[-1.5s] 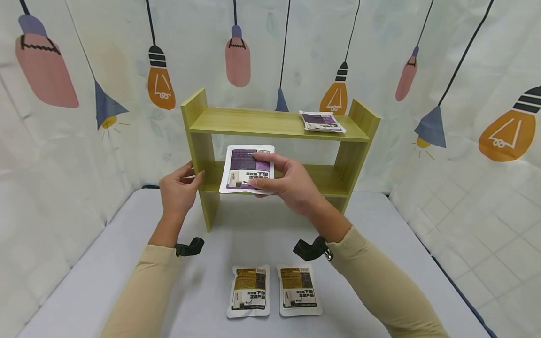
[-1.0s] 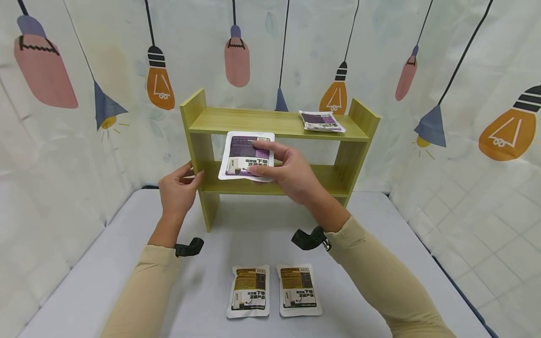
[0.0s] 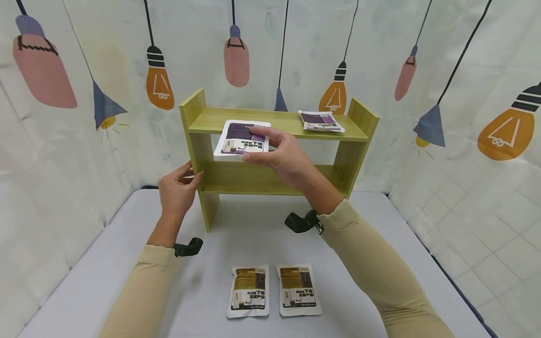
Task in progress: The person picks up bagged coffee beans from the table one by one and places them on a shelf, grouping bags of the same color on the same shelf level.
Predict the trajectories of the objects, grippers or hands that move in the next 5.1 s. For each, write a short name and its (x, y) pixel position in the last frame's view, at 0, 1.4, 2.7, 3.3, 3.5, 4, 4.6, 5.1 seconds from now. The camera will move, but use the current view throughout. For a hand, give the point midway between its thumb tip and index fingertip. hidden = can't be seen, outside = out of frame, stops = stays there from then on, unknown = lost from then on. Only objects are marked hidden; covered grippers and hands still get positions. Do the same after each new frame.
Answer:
purple and white coffee bag: (243, 138) (244, 123) (246, 121) stops
right hand: (237, 142) (236, 128) (239, 125) (237, 126) (237, 125) (241, 127) (254, 155) (258, 184)

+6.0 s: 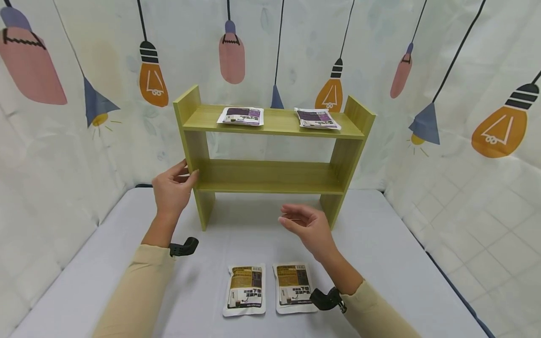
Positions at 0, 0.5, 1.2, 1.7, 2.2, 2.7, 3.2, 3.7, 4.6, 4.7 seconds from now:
right hand: (272, 217) (281, 237) (289, 259) (290, 273) (287, 283) stops

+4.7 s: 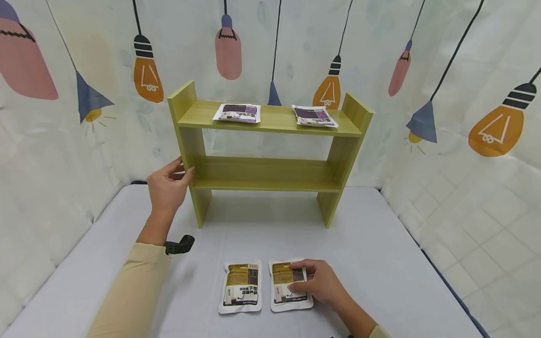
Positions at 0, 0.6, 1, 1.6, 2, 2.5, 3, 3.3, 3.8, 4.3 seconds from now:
yellow and white coffee bag: (291, 284) (290, 284) (290, 282) (292, 267) (294, 254) (296, 244) (297, 238) (298, 234) (300, 229) (303, 222)
right hand: (280, 283) (280, 284) (281, 280) (285, 265) (287, 254) (291, 245) (292, 238) (294, 234) (296, 229) (300, 221)

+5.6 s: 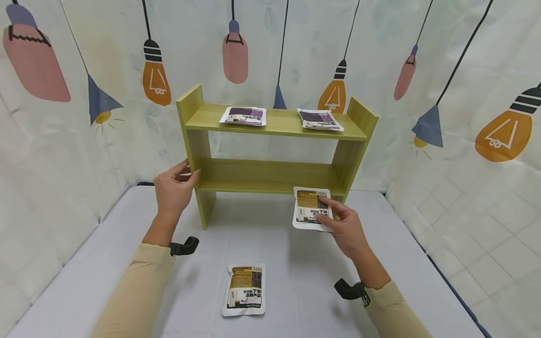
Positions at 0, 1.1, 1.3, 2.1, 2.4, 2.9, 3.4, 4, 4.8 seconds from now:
yellow and white coffee bag: (313, 208) (313, 201) (313, 200) (313, 197) (313, 195) (313, 194) (312, 190) (311, 187) (309, 183)
right hand: (311, 207) (310, 208) (309, 208) (310, 204) (310, 203) (309, 201) (309, 198) (308, 196) (307, 194)

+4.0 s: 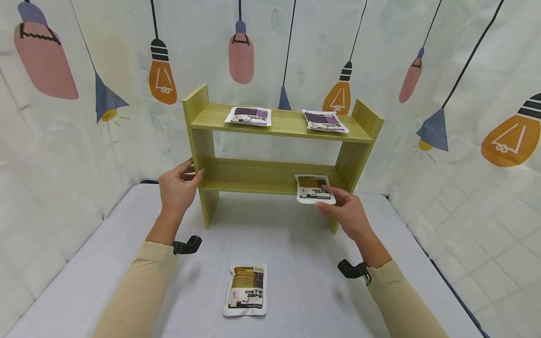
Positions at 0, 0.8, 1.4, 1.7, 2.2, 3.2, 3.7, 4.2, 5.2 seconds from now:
yellow and white coffee bag: (314, 189) (312, 184) (312, 182) (312, 181) stops
right hand: (312, 197) (310, 195) (309, 193) (309, 192) (308, 191) (307, 189) (304, 198) (297, 212) (270, 255)

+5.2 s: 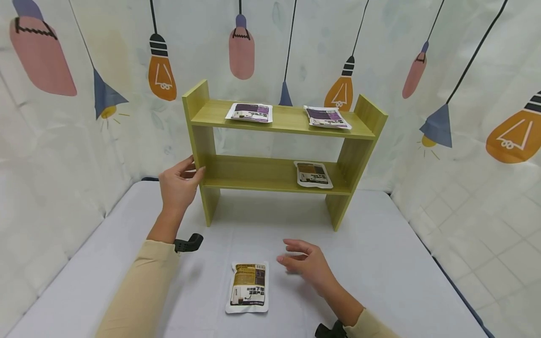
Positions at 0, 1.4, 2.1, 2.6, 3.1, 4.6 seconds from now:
right hand: (272, 253) (240, 277) (238, 282) (235, 284) stops

